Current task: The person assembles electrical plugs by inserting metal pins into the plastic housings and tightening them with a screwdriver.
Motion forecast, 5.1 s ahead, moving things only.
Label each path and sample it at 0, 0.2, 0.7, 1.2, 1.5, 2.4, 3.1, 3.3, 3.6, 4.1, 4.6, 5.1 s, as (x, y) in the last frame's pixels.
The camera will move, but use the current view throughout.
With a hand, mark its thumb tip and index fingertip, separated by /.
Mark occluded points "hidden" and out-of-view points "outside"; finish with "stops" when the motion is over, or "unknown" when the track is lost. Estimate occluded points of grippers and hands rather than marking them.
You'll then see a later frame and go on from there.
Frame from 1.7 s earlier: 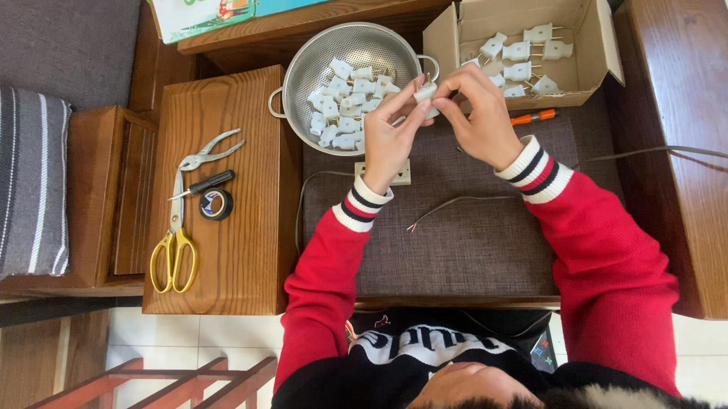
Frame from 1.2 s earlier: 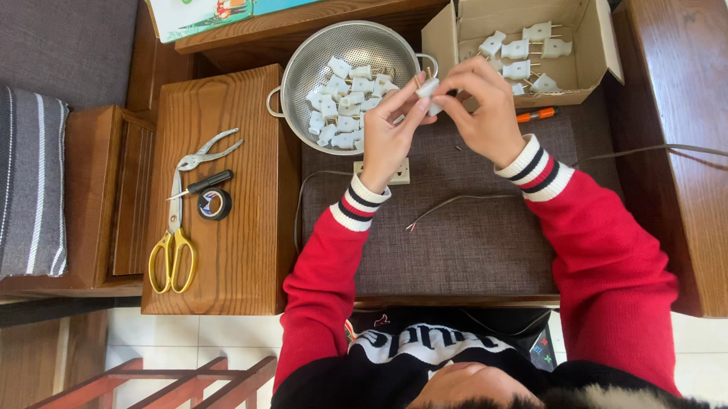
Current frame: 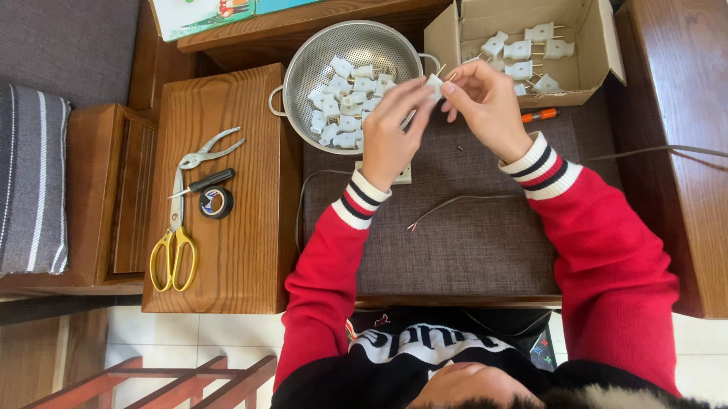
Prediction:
white two-pin plug: (435, 87) (432, 90) (410, 78) (407, 84) (416, 90) (426, 96) (400, 75) (398, 76) (397, 75) (384, 73) (396, 75) (400, 77)
orange screwdriver: (528, 117) (528, 117) (528, 117) (528, 117) (528, 117) (528, 117) (519, 119) (459, 128) (457, 134) (470, 79) (474, 70) (466, 78)
small metal screw: (460, 148) (460, 148) (446, 124) (433, 101) (439, 94) hidden hidden hidden hidden hidden hidden hidden
left hand: (431, 102)/(433, 90) (433, 108)/(432, 89) (404, 88)/(406, 77) (398, 83)/(405, 88) (406, 90)/(416, 92) (419, 97)/(426, 99) (390, 84)/(398, 77) (389, 81)/(396, 80) (387, 81)/(394, 79) (374, 79)/(381, 76) (384, 81)/(396, 75) (390, 84)/(398, 79)
right hand: (442, 87)/(448, 84) (440, 89)/(443, 90) (459, 147)/(457, 137) (442, 108)/(439, 101) (448, 85)/(448, 85) (435, 100)/(432, 95) (507, 116)/(501, 129) (475, 127)/(476, 131) (469, 140)/(467, 121) (484, 82)/(479, 72) (480, 65)/(482, 66) (470, 74)/(471, 72)

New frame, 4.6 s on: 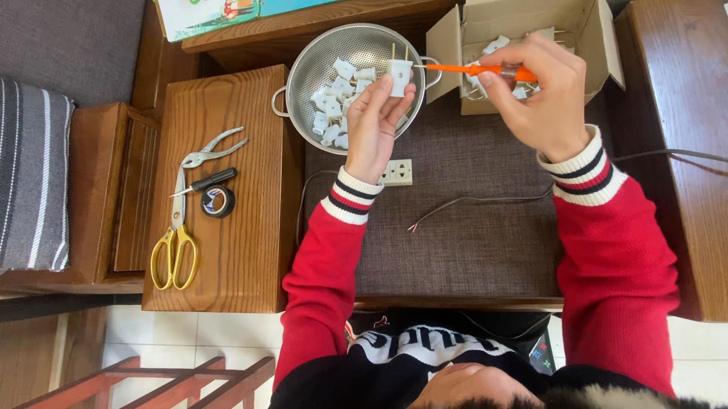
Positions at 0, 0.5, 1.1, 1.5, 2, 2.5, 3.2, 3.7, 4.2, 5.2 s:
orange screwdriver: (478, 70) (470, 78) (466, 81) (467, 83) (467, 86) (470, 75) (472, 76) (476, 75) (474, 78) (472, 81)
left hand: (388, 81)/(399, 76) (393, 84)/(401, 80) (395, 83)/(402, 80) (394, 84)/(401, 79) (399, 85)/(404, 80) (406, 90)/(408, 83) (402, 89)/(401, 78) stops
right hand: (483, 67)/(485, 67) (473, 75)/(473, 73) (469, 78)/(472, 76) (469, 77)/(470, 78) (466, 80)/(470, 83) (473, 70)/(480, 69) (476, 70)/(477, 70) (473, 76)/(489, 67) (474, 72)/(483, 72) (469, 80)/(476, 77)

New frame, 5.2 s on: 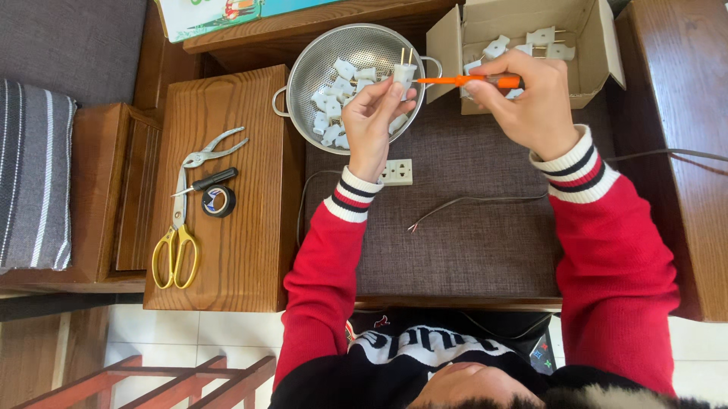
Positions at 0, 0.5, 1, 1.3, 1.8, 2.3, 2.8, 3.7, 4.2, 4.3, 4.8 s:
orange screwdriver: (471, 81) (468, 83) (471, 82) (474, 80) (465, 82) (460, 84) (459, 79) (456, 88) stops
left hand: (398, 89)/(399, 78) (398, 89)/(399, 81) (403, 92)/(402, 80) (406, 94)/(404, 83) (400, 90)/(396, 77) (397, 86)/(392, 67) (385, 81)/(393, 66) (393, 85)/(394, 72) stops
right hand: (468, 79)/(475, 76) (463, 85)/(470, 78) (468, 78)/(472, 82) (474, 73)/(476, 82) (464, 80)/(460, 83) (462, 81)/(457, 76) (459, 79)/(464, 73) (451, 96)/(459, 84) (456, 88)/(459, 78) stops

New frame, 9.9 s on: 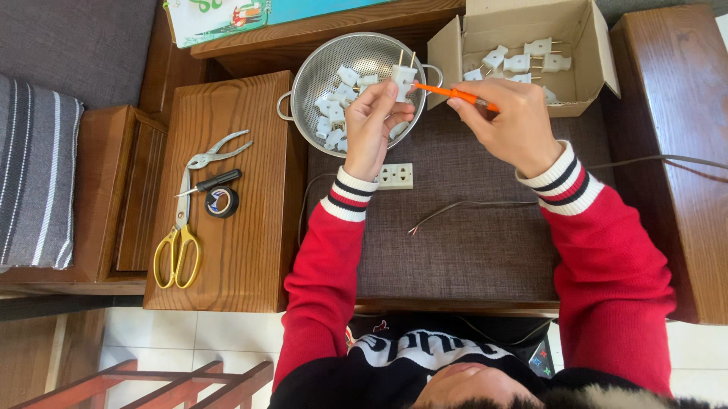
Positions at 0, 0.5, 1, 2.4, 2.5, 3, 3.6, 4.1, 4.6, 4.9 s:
white two-pin plug: (403, 81) (403, 79) (403, 80) (406, 82) (406, 81) (403, 81) (401, 79) (373, 70) (344, 68) (345, 70)
orange screwdriver: (457, 95) (458, 97) (456, 100) (466, 91) (466, 91) (462, 93) (458, 93) (463, 128) (476, 136) (476, 136)
left hand: (394, 88)/(401, 80) (399, 92)/(400, 78) (401, 92)/(402, 79) (409, 99)/(404, 84) (408, 99)/(402, 82) (405, 97)/(400, 80) (401, 95)/(398, 84) (366, 79)/(371, 70) (336, 77)/(345, 81) (335, 77)/(348, 77)
right hand: (452, 99)/(454, 90) (455, 103)/(465, 90) (449, 104)/(455, 91) (462, 88)/(463, 93) (461, 89)/(461, 93) (459, 91)/(460, 93) (456, 92)/(453, 96) (462, 134)/(488, 135) (440, 377)/(421, 361) (420, 373)/(414, 363)

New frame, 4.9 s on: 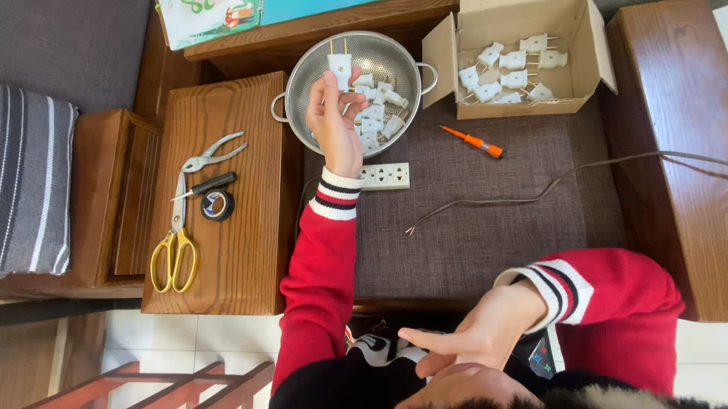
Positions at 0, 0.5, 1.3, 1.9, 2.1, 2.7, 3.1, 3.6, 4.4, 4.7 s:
white two-pin plug: (339, 69) (349, 72) (434, 105) (436, 106) (437, 107) (438, 107) (447, 96) (511, 62) stops
left hand: (329, 77)/(342, 77) (339, 78)/(351, 80) (429, 113)/(430, 97) (430, 113)/(430, 94) (432, 113)/(431, 95) (425, 111)/(431, 91) (426, 112)/(431, 84) (428, 115)/(432, 113) (421, 110)/(422, 108) (428, 116)/(442, 108)
right hand: (420, 375)/(413, 365) (404, 290)/(392, 287) (437, 106)/(434, 94) (440, 110)/(440, 97) (441, 110)/(440, 99) (441, 111)/(441, 99) (446, 102)/(451, 94) (511, 71)/(512, 52) (457, 86)/(464, 89) (430, 134)/(434, 121)

